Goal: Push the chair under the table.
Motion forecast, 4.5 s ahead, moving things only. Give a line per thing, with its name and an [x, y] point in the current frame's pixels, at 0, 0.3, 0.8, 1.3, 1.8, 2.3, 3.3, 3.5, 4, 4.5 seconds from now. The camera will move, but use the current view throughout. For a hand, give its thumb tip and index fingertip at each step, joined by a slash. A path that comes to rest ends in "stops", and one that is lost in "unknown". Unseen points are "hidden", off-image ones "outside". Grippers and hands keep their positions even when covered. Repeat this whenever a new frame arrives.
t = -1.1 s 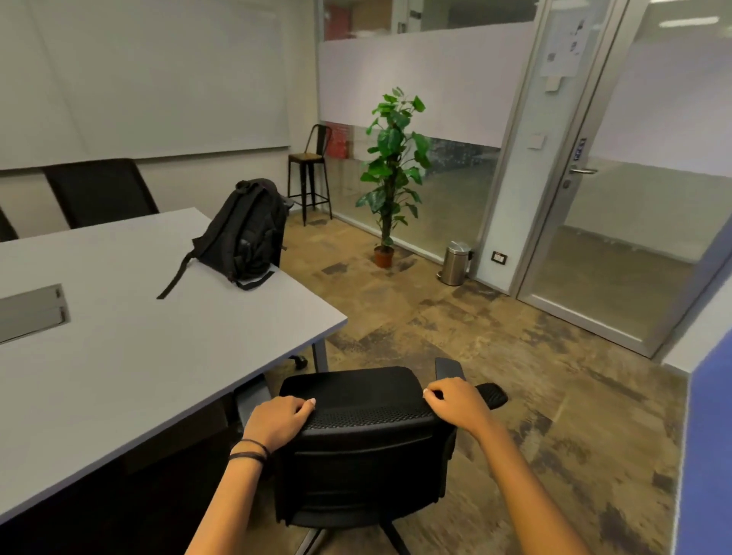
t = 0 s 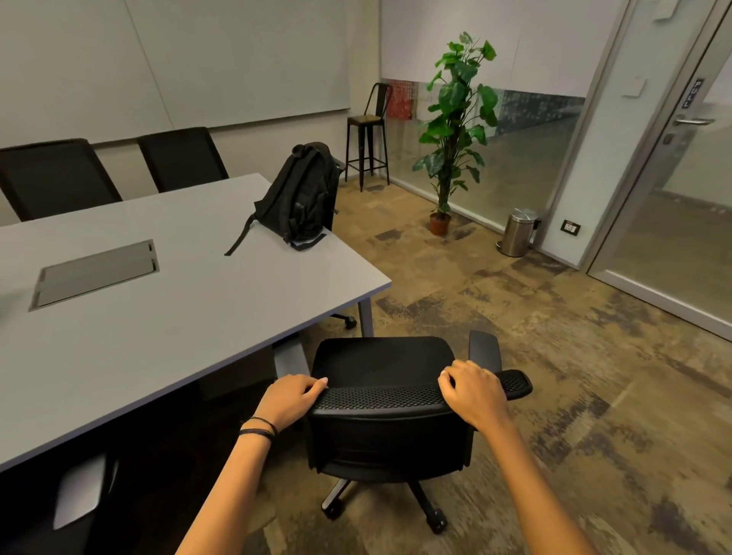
black mesh-back office chair: [389, 420] [363, 447] [324, 494] [296, 483] [284, 439] [265, 393] [249, 356] [246, 355] [245, 357] [249, 363]
left hand: [328, 377]/[328, 388] [291, 402]/[293, 410] [237, 455]/[244, 472] [214, 447]/[213, 469] [205, 410]/[206, 427] [193, 363]/[200, 377] [184, 320]/[182, 345] [180, 315]/[181, 339] [197, 319]/[195, 338] [203, 334]/[208, 345]
right hand: [445, 369]/[456, 390] [411, 384]/[427, 407] [377, 409]/[394, 434] [353, 389]/[369, 414] [331, 348]/[346, 370] [307, 310]/[319, 328] [292, 281]/[302, 300] [291, 278]/[300, 296] [295, 278]/[298, 295] [288, 296]/[303, 306]

